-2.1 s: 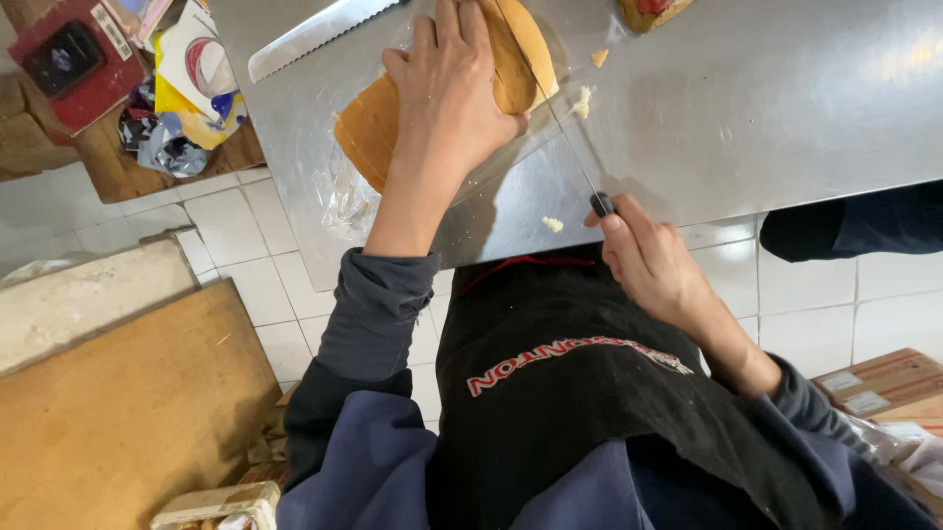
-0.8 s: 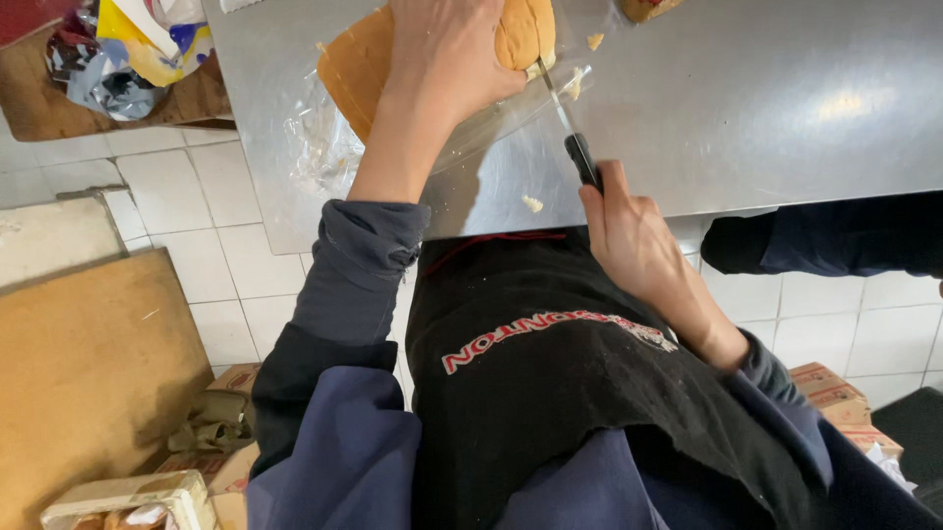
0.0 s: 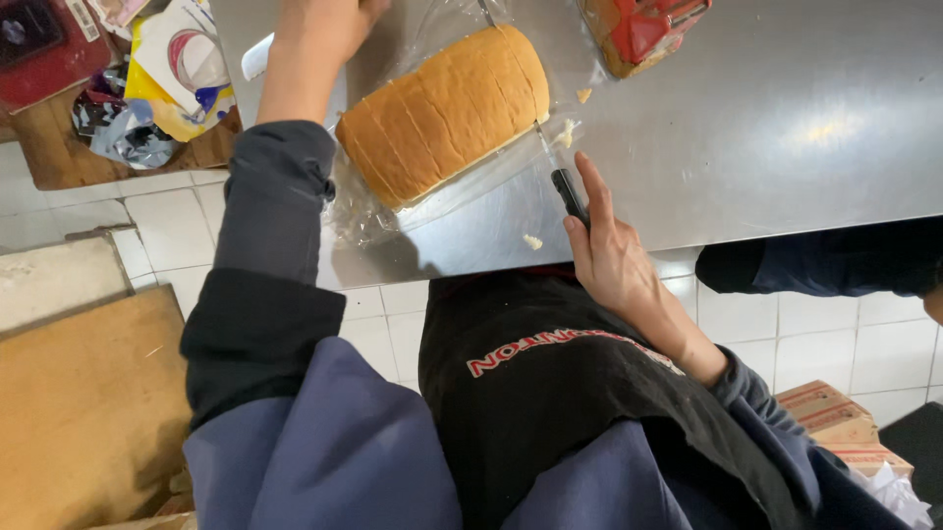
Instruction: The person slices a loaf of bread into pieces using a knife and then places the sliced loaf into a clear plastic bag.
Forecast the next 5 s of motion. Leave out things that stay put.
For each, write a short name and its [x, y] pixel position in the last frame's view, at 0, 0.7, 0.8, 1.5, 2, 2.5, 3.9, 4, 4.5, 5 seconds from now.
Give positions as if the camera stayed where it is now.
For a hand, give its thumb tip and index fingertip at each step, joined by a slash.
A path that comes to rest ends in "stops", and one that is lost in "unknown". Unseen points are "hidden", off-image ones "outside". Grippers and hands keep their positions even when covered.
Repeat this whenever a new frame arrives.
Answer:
black-handled knife: [548, 147] [550, 146] [549, 148] [546, 150] [533, 133] [537, 154] [598, 225] [598, 192] [554, 188] [522, 143]
right hand: [575, 230]/[580, 168] [575, 233]/[568, 181] [581, 233]/[569, 180] [583, 234]/[562, 176] [571, 211]/[546, 154] [577, 239]/[556, 186] [654, 332]/[649, 294] [647, 323]/[650, 280] [599, 311]/[600, 270] [559, 237]/[549, 181]

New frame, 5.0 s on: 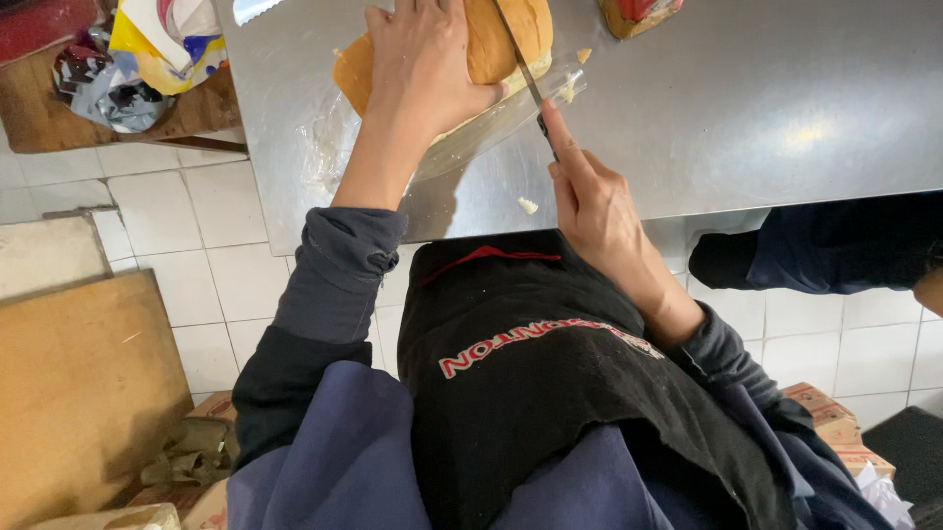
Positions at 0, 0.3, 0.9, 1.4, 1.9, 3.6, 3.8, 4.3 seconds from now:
black-handled knife: [526, 74] [546, 106] [557, 117] [540, 115] [529, 102] [530, 135] [549, 169] [542, 142]
left hand: [505, 95]/[458, 17] [505, 92]/[461, 15] [512, 94]/[454, 11] [506, 97]/[454, 16] [491, 92]/[468, 22] [500, 85]/[487, 19] [500, 80]/[483, 21] [486, 114]/[428, 34]
right hand: [560, 178]/[553, 114] [586, 235]/[583, 181] [592, 249]/[592, 200] [581, 232]/[576, 179] [568, 209]/[556, 150] [581, 230]/[559, 178] [606, 277]/[590, 230] [586, 274]/[586, 228]

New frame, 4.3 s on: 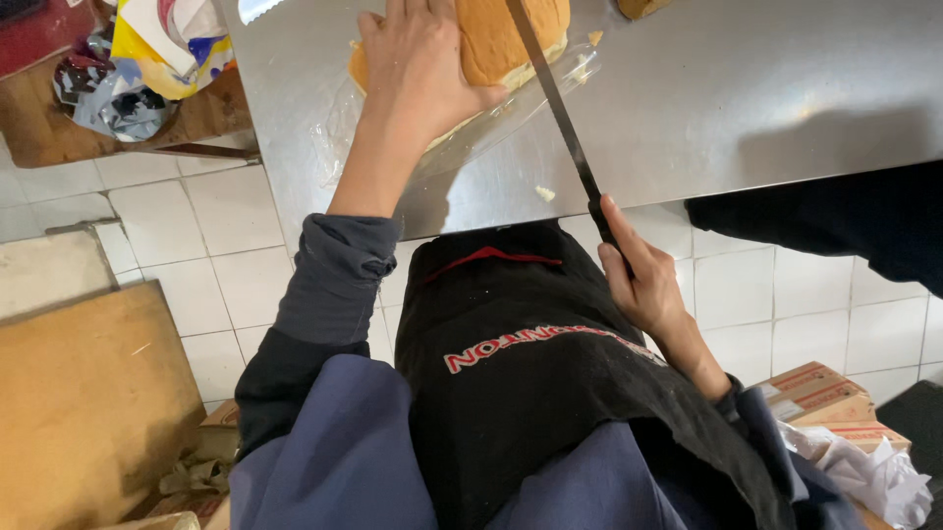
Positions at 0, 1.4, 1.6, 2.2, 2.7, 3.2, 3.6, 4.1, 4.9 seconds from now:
black-handled knife: [564, 125] [521, 111] [526, 129] [514, 112] [595, 188] [538, 156] [499, 120] [511, 145] [507, 144]
loaf of bread: [463, 50] [457, 61] [454, 58] [458, 63] [468, 73] [464, 61] [464, 67] stops
left hand: [506, 99]/[448, 19] [496, 92]/[487, 12] [500, 90]/[483, 4] [499, 88]/[476, 30] [499, 125]/outside [484, 111]/[425, 20] [478, 126]/[425, 22] [480, 116]/[437, 13] [480, 109]/[442, 12]
right hand: [614, 257]/[614, 210] [575, 207]/[554, 151] [583, 233]/[560, 178] [563, 196]/[536, 142] [647, 298]/[641, 255] [592, 281]/[586, 229] [544, 213]/[526, 157] [563, 244]/[543, 190] [565, 230]/[539, 185]

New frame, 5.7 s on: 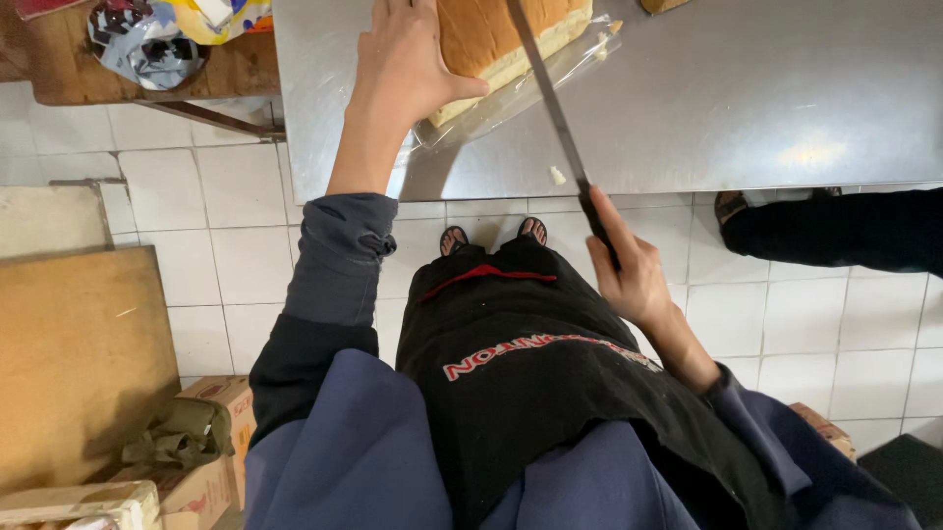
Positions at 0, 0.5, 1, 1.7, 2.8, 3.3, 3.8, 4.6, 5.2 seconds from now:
black-handled knife: [558, 124] [509, 104] [496, 96] [513, 134] [520, 142] [482, 112] [488, 133] [485, 137] [497, 145]
loaf of bread: [489, 29] [485, 31] [483, 35] [487, 31] [484, 47] stops
left hand: [487, 101]/outside [480, 97]/[431, 3] [471, 89]/outside [480, 83]/outside [469, 119]/[408, 14] [467, 119]/[404, 17] [463, 110]/[403, 15] [465, 111]/[405, 18] [451, 137]/[382, 21]
right hand: [600, 251]/[602, 202] [548, 205]/[539, 150] [539, 191]/[521, 134] [562, 225]/[547, 172] [573, 267]/[571, 220] [525, 201]/[504, 144] [538, 222]/[515, 166] [534, 221]/[514, 173] [553, 269]/[548, 221]

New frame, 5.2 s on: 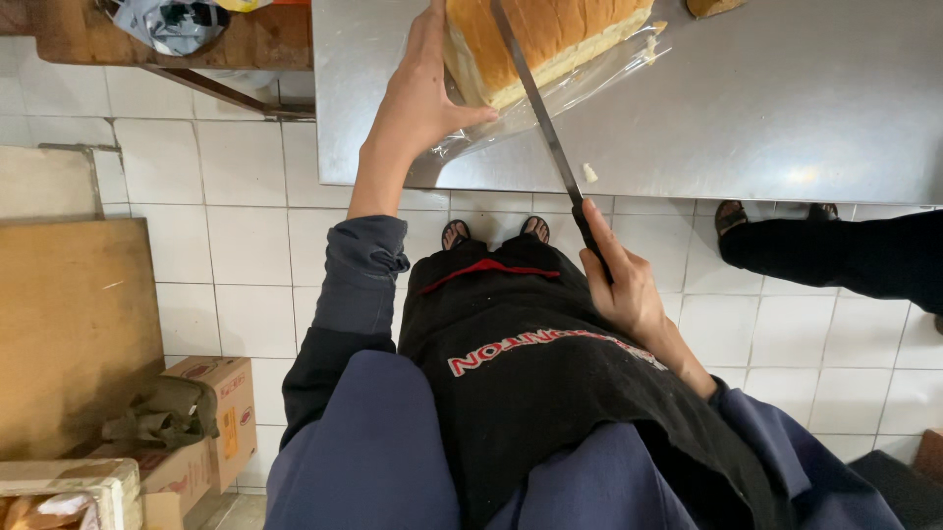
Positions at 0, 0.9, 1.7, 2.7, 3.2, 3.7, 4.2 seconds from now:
black-handled knife: [548, 132] [509, 105] [513, 122] [565, 193] outside outside outside
loaf of bread: [542, 29] [537, 34] [538, 37] [535, 26] [576, 0] outside outside
left hand: [497, 121]/outside [495, 114]/[446, 6] [499, 109]/[451, 10] [505, 111]/outside [424, 61]/[424, 21] [458, 67]/[448, 26] outside
right hand: [592, 264]/[593, 214] [545, 196]/[537, 139] [549, 212]/[536, 158] [627, 305]/[621, 255] [840, 102]/[878, 60] outside outside

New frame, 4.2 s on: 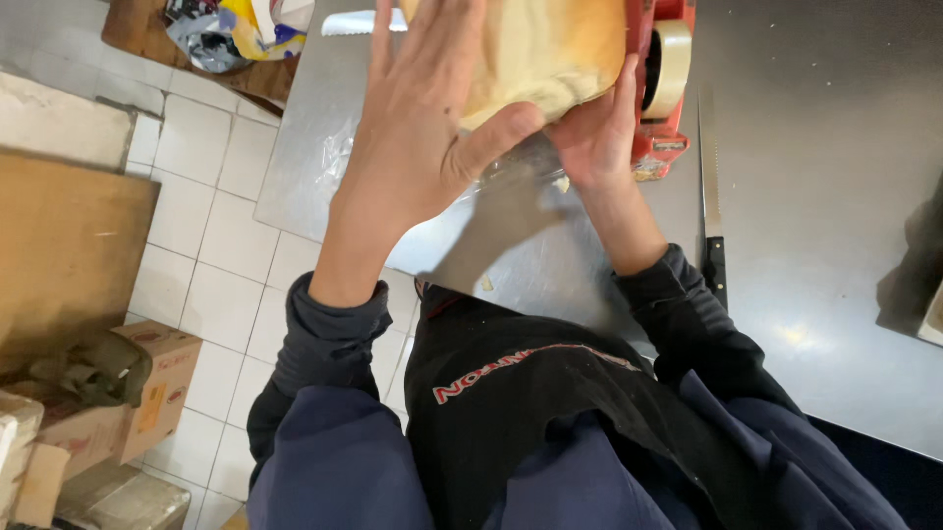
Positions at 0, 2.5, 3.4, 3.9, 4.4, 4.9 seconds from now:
loaf of bread: [523, 52] [532, 148] stops
clear plastic bag: [494, 180] [206, 429] [347, 228] [314, 339] [345, 515] [338, 186]
left hand: [522, 113]/outside [91, 201]/[262, 151] [453, 342]/[474, 314] [447, 337]/[453, 325] [444, 349]/[436, 356] [422, 124]/[455, 102]
right hand: [631, 71]/[589, 36] [303, 241]/[331, 259] [435, 406]/[371, 347] outside/[289, 505] outside [619, 184]/[611, 189]

